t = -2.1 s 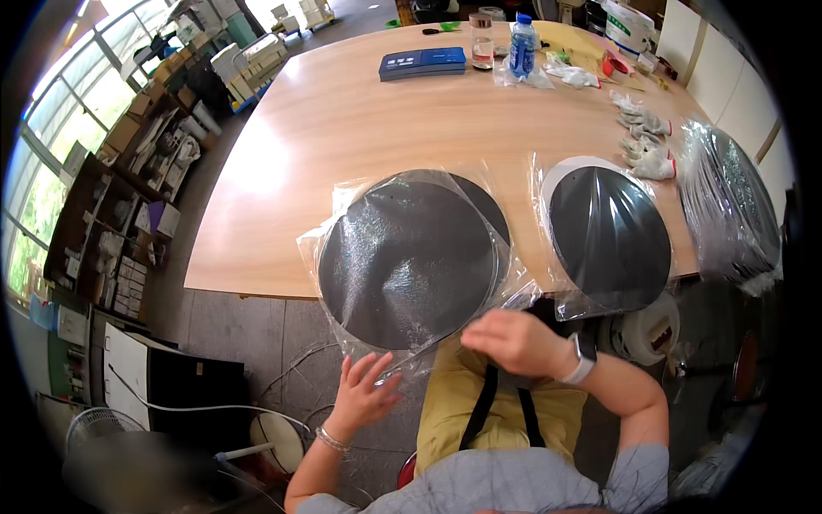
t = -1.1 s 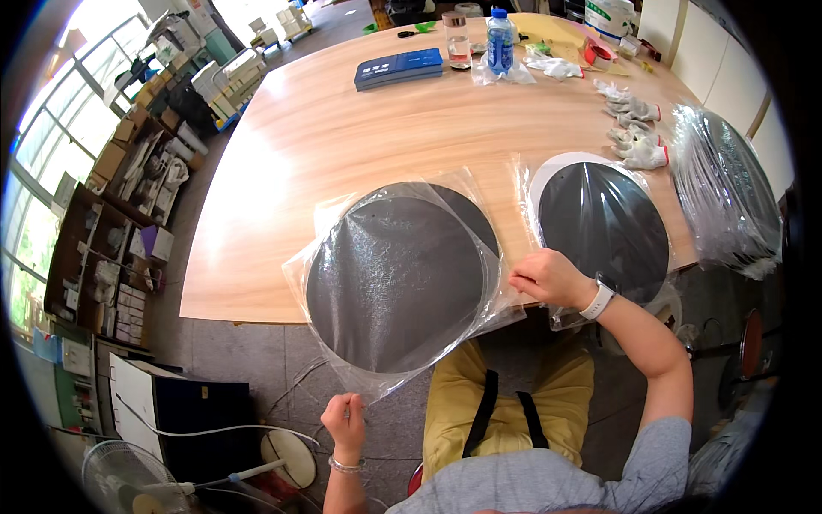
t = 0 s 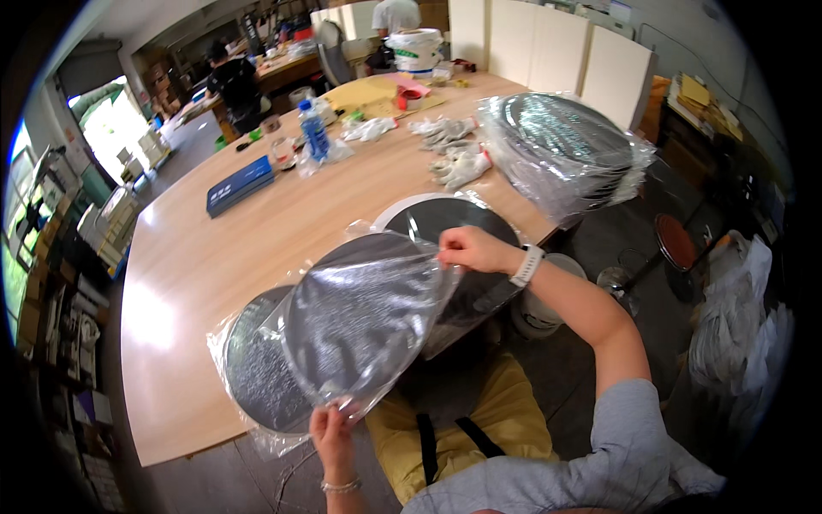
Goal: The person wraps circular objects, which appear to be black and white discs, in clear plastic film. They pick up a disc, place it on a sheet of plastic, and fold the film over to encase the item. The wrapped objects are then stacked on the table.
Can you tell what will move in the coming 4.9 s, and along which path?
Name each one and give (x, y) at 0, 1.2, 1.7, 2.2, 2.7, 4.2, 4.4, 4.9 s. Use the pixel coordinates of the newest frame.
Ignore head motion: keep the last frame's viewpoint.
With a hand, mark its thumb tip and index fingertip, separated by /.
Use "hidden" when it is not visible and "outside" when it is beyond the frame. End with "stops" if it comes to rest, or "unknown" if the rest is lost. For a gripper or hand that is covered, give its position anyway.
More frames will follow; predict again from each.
black disc in clear plastic bag: (365, 316) (452, 254) (500, 195) (576, 113) (579, 133) stops
clear plastic bag of white discs: (408, 206) (408, 206) (408, 206) (408, 206) (408, 206) (446, 265) stops
left hand: (330, 409)/(333, 408) (428, 359)/(427, 354) (448, 392)/(445, 385) (454, 386)/(450, 380) (443, 310)/(435, 308) (448, 324)/(445, 278) (450, 328)/(447, 280) (441, 313)/(445, 283)
right hand: (437, 257)/(448, 260) (509, 266)/(506, 271) (588, 164)/(594, 176) (634, 141)/(638, 149) (625, 197)/(625, 204) (554, 348)/(555, 338) (480, 334)/(479, 322) (473, 380)/(468, 374)

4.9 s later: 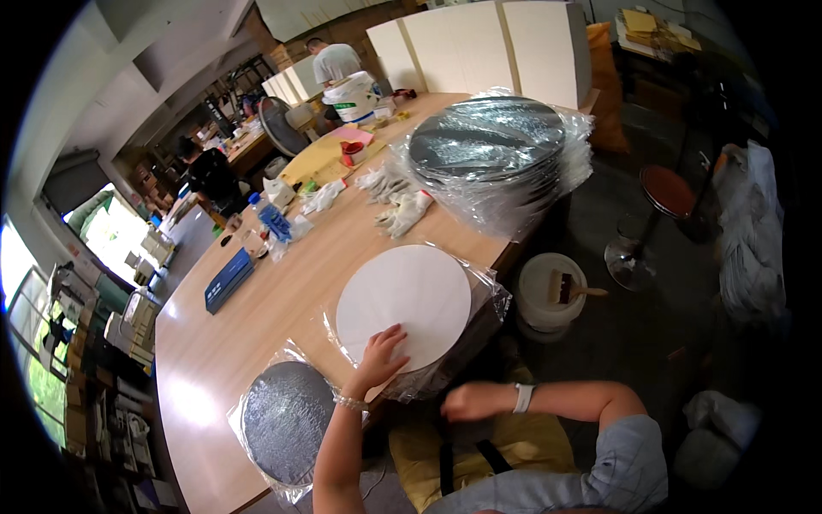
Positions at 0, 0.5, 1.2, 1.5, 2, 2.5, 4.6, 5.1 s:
clear plastic bag of white discs: (411, 315) (418, 309) (428, 308) stops
left hand: (407, 361)/(404, 332) (447, 353)/(443, 331) (440, 352)/(436, 328) (439, 353)/(434, 330) (436, 352)/(430, 322) (431, 350)/(431, 311) (439, 351)/(438, 329) (436, 354)/(436, 332)
right hand: (450, 415)/(447, 410) (469, 330)/(460, 319) (472, 344)/(464, 336) stops

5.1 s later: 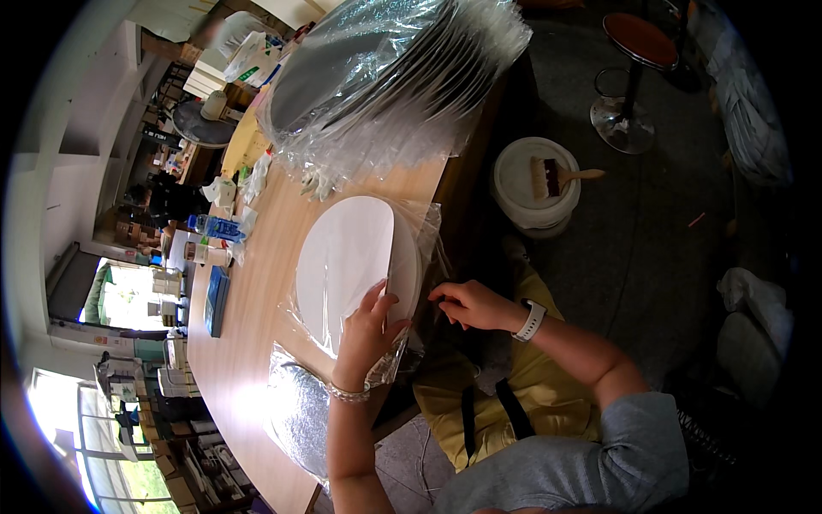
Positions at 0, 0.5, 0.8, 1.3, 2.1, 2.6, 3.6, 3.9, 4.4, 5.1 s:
white disc: (345, 275) (344, 275) (344, 275) (343, 275) (343, 273) (345, 271) (335, 286) (363, 371) (281, 44) (290, 126)
clear plastic bag of white discs: (361, 283) (361, 282) (360, 283) (359, 284) (361, 282) (361, 280) (352, 287) (331, 279) (339, 293) (339, 293)
left hand: (403, 323)/(394, 299) (403, 321)/(392, 300) (395, 317)/(391, 297) (399, 320)/(390, 300) (400, 321)/(387, 302) (401, 323)/(391, 300) (432, 332)/(408, 308) (436, 320)/(417, 301) (387, 398)/(371, 384) (352, 434)/(348, 433)
right hand: (442, 307)/(432, 302) (440, 307)/(430, 301) (440, 309)/(428, 302) (444, 324)/(425, 299) (440, 313)/(437, 309) (438, 320)/(439, 316) (394, 280)/(388, 268) (466, 332)/(449, 307) (506, 22)/(485, 14) (350, 430)/(341, 425)

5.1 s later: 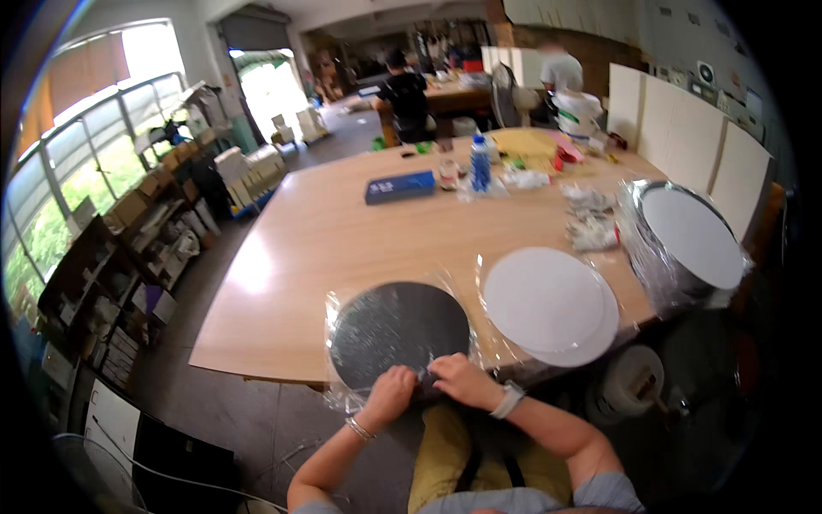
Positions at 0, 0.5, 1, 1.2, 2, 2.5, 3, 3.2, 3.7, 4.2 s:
left hand: (415, 385)/(412, 381) (408, 369)/(417, 348) (413, 366)/(419, 342) (411, 367)/(417, 342) (407, 369)/(411, 347) (404, 371)/(409, 349) (434, 409)/(431, 402) (436, 399)/(429, 388) (429, 409)/(419, 392) (422, 400)/(421, 389)
right hand: (442, 384)/(440, 373) (446, 413)/(445, 411) (390, 437)/(391, 434) (388, 448)/(386, 440) (483, 414)/(477, 409) (499, 444)/(498, 435) (469, 398)/(460, 367) (470, 403)/(460, 374) (460, 428)/(455, 421) (463, 425)/(461, 422)

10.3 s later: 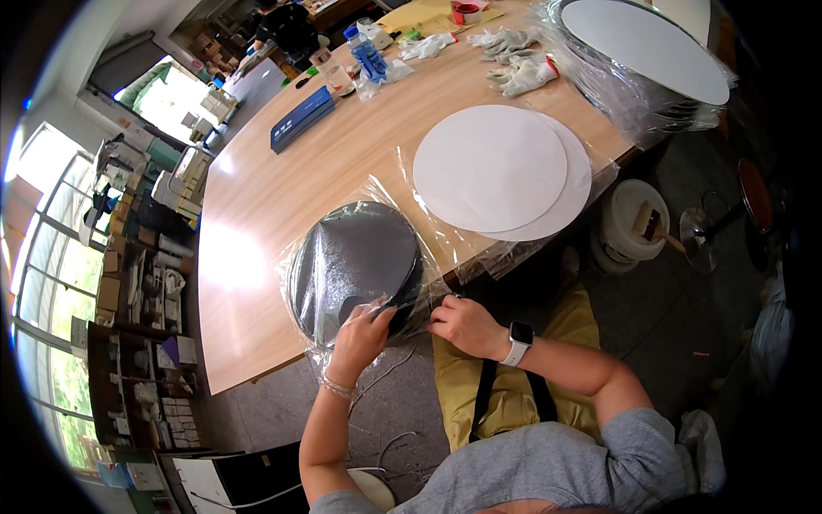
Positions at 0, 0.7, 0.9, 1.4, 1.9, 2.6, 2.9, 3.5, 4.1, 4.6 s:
clear plastic bag of black discs: (355, 274) (354, 273) (353, 273) (352, 273) (353, 273) (354, 273) (353, 273) (349, 273) (344, 274) (339, 281)
matte black disc: hidden hidden hidden hidden hidden hidden hidden (353, 268) (345, 270) (508, 351)
left hand: (393, 325)/(389, 310) (388, 326)/(390, 310) (396, 333)/(387, 314) (382, 325)/(390, 305) (394, 333)/(385, 312) (392, 334)/(388, 313) (382, 328)/(389, 303) (375, 319)/(377, 299) (408, 343)/(403, 319) (428, 357)/(432, 338)
right hand: (442, 331)/(435, 329) (442, 332)/(435, 330) (442, 332)/(435, 330) (442, 331)/(436, 330) (442, 332)/(435, 329) (441, 332)/(435, 330) (439, 334)/(431, 328) (406, 320)/(394, 313) (385, 280)/(392, 266) (617, 350)/(595, 313)

